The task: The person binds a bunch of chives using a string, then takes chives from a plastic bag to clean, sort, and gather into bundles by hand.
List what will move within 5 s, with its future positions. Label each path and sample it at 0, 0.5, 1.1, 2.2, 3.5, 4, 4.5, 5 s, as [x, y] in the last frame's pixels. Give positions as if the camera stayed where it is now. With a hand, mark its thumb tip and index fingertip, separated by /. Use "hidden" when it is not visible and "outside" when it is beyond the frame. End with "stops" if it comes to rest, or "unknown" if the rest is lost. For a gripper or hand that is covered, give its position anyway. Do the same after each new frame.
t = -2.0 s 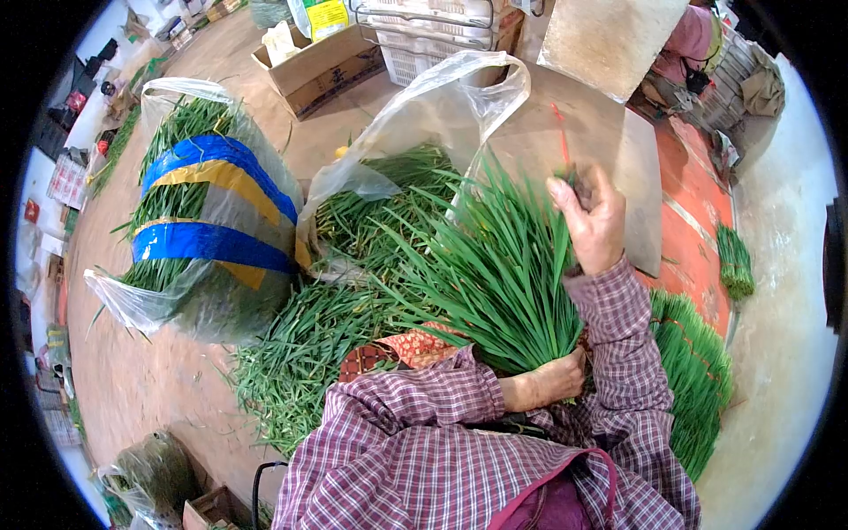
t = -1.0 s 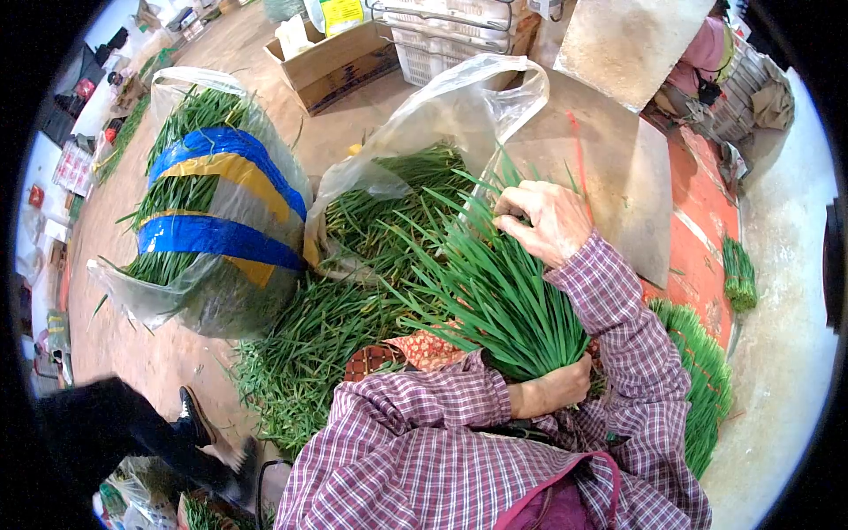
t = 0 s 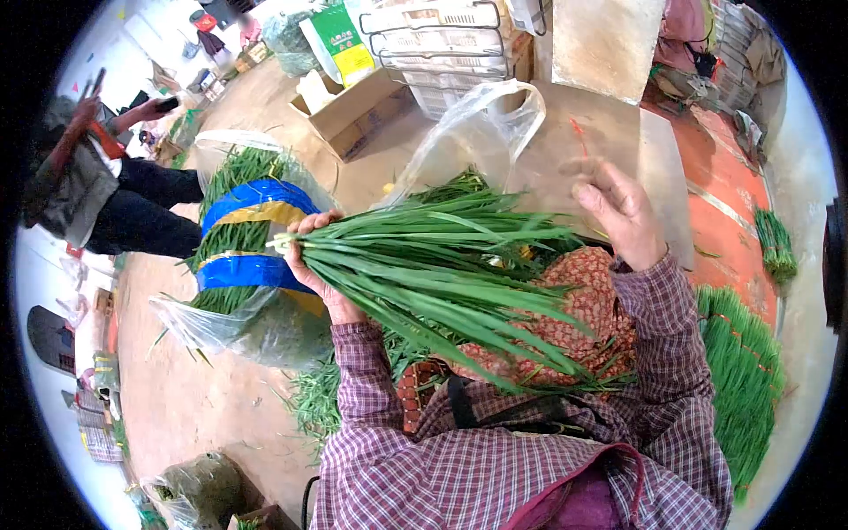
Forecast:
bunch of green chives: [424, 265] [428, 275] [432, 282] [431, 288] [438, 278] [435, 274] [444, 269] [452, 247]
left hand: [288, 244]/[293, 233] [295, 252]/[302, 242] [303, 256]/[308, 246] [309, 253]/[313, 243] [316, 253]/[322, 247] [321, 250]/[324, 239] [342, 232]/[357, 224] [347, 241]/[366, 229]
right hand: [579, 189]/[566, 171] [537, 239]/[542, 237] [548, 212]/[552, 201] [480, 264]/[496, 258] [525, 317]/[531, 310] [461, 337]/[473, 319] [501, 261]/[508, 257] [637, 235]/[629, 223]

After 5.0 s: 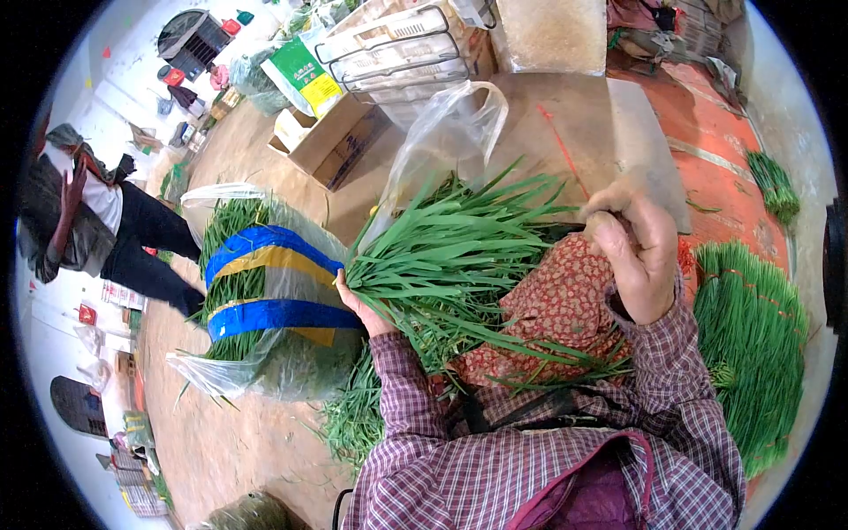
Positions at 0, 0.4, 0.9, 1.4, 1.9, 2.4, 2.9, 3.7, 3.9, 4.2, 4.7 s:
bunch of green chives: [444, 258] [408, 267] [550, 113] [595, 152] [579, 148] [547, 147] stops
open clear plastic bag of chives: [437, 159] [437, 159] [437, 159] [437, 159] [437, 159] [417, 149] [423, 123] [430, 125] [432, 126] [438, 127] [446, 137]
left hand: [338, 273]/[354, 258] [346, 237]/[334, 226] [562, 74]/[520, 34] [548, 128]/[532, 122] [449, 193]/[454, 194] [464, 203]/[451, 192] [465, 212]/[443, 189] [470, 214]/[454, 185] [471, 214]/[455, 193] [470, 217]/[466, 202] [467, 221]/[461, 202]
right hand: [597, 223]/[590, 210] [425, 332]/[405, 205] [586, 105]/[588, 43] [598, 170]/[585, 120] [570, 160]/[546, 103] [480, 63]/[477, 69] [465, 49]/[460, 46] [470, 52]/[466, 48] [470, 53]/[465, 49] [472, 54]/[467, 50] [474, 58]/[468, 55]

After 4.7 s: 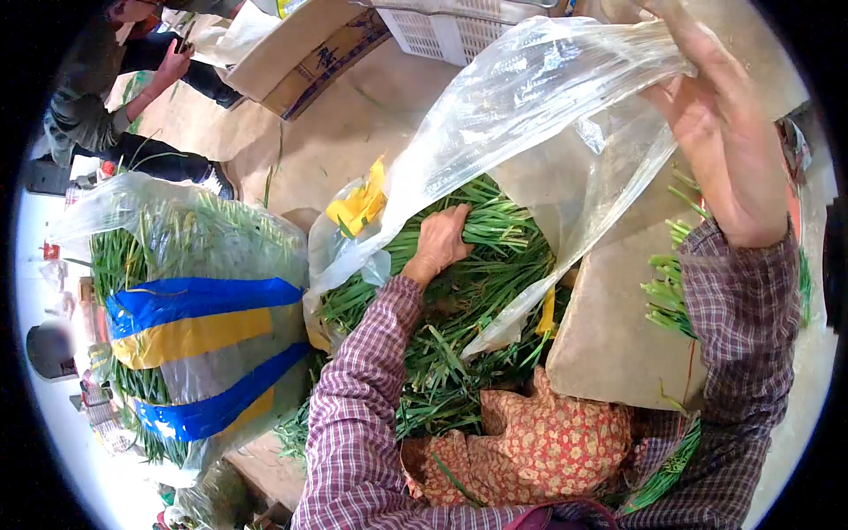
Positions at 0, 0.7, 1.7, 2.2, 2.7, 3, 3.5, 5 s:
bunch of green chives: [464, 231] [253, 374] [333, 509] [303, 480] [288, 445] [302, 463] [296, 434] [294, 436]
open clear plastic bag of chives: [490, 192] [427, 302] stops
left hand: [469, 246]/[467, 214] [254, 424]/[243, 371] outside/[277, 508] [363, 522]/[369, 490] [341, 504]/[340, 478] [347, 525]/[353, 497] [326, 487]/[342, 482] [312, 492]/[331, 485]
right hand: [675, 22]/outside [582, 331]/[599, 187] outside/[403, 517] outside outside outside outside outside

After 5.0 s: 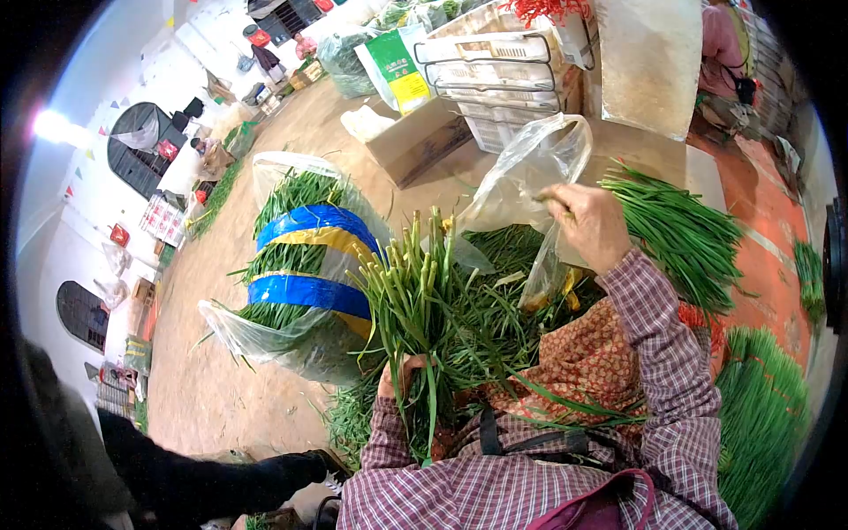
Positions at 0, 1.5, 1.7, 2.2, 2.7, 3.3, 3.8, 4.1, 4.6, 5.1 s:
bunch of green chives: [413, 311] [428, 319] [431, 319] [440, 321] [457, 317] [452, 326] [456, 322] [459, 323] [451, 331] [457, 326]
left hand: [409, 363]/[425, 364] [401, 379]/[423, 375] [407, 377]/[426, 376] [421, 371]/[439, 372] [439, 366]/[450, 368] [433, 363]/[442, 362] [448, 361]/[451, 347] [449, 358]/[450, 340] [441, 367]/[447, 351] [440, 363]/[439, 349]
right hand: [544, 200]/[542, 188] [508, 250]/[509, 242] [538, 223]/[535, 214] [495, 261]/[489, 245] [512, 244]/[506, 241] [603, 167]/[600, 175] [496, 284]/[502, 268] [499, 259]/[511, 257] [512, 269]/[515, 257] [516, 281]/[508, 271]

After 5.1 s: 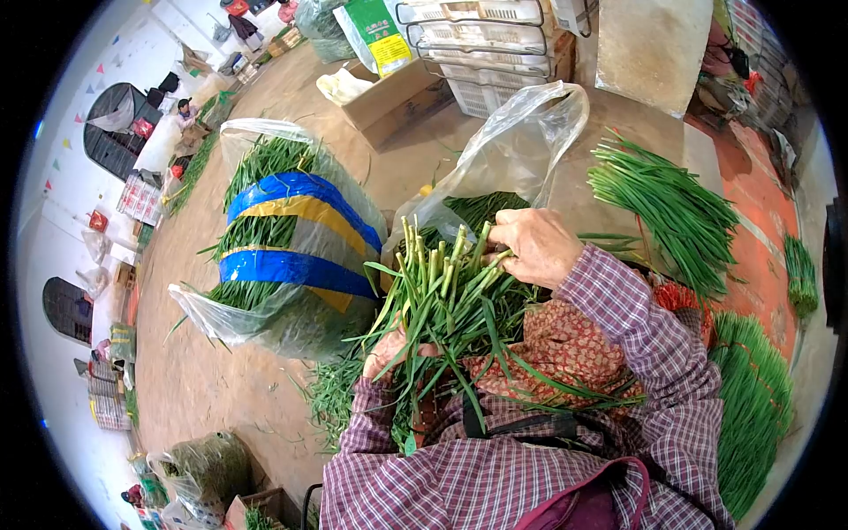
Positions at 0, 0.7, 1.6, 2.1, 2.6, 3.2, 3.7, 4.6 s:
bunch of green chives: [437, 302] [437, 268] [437, 239] [447, 231] [421, 244] [447, 237] [433, 246] [445, 253]
left hand: [420, 339]/[419, 324] [464, 326]/[445, 289] [437, 269]/[419, 224] [429, 254]/[424, 204] [414, 273]/[407, 226] [442, 270]/[432, 217] [441, 266]/[423, 230] [453, 296]/[453, 273]
right hand: [503, 256]/[494, 245] [452, 271]/[468, 250] [480, 256]/[500, 223] [479, 259]/[488, 270] [581, 274]/[572, 296] [471, 250]/[476, 251] [511, 296]/[487, 283] [489, 226]/[497, 214]

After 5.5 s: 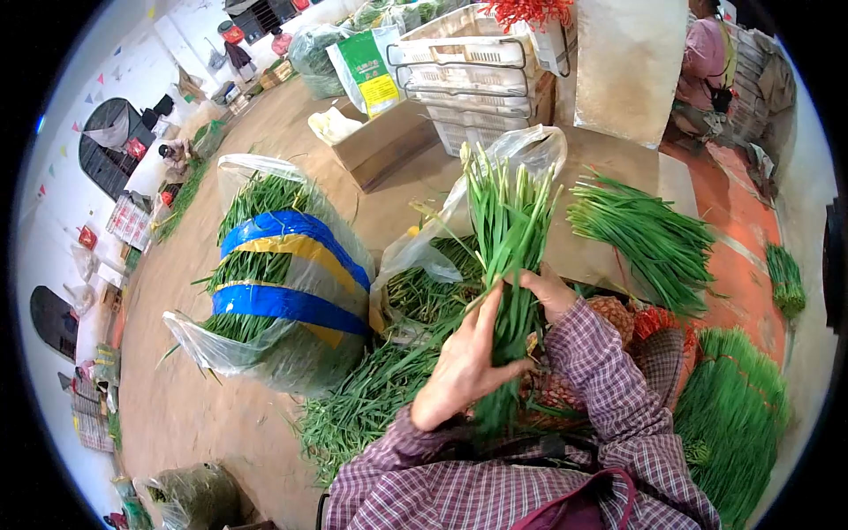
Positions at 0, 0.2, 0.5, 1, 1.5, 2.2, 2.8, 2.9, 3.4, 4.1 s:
bunch of green chives: [507, 272] [519, 303] [494, 332] [486, 353] [495, 345] [496, 345] [487, 377] [492, 371] [498, 358] [499, 356]
left hand: [521, 365]/[492, 283] [418, 367]/[435, 349] [400, 313]/[430, 271] [433, 302]/[456, 258] [468, 296]/[465, 267] [468, 283]/[469, 267] [393, 284]/[407, 271] [406, 289]/[425, 270] [445, 287]/[454, 267] [483, 290]/[477, 263]
right hand: [504, 275]/[496, 262] [513, 294]/[502, 278] [490, 340]/[477, 316] [523, 346]/[518, 293] [470, 281]/[474, 245] [486, 254]/[482, 250] [674, 170]/[658, 185] [610, 203]/[600, 216] [463, 287]/[468, 281] [454, 275]/[476, 258]

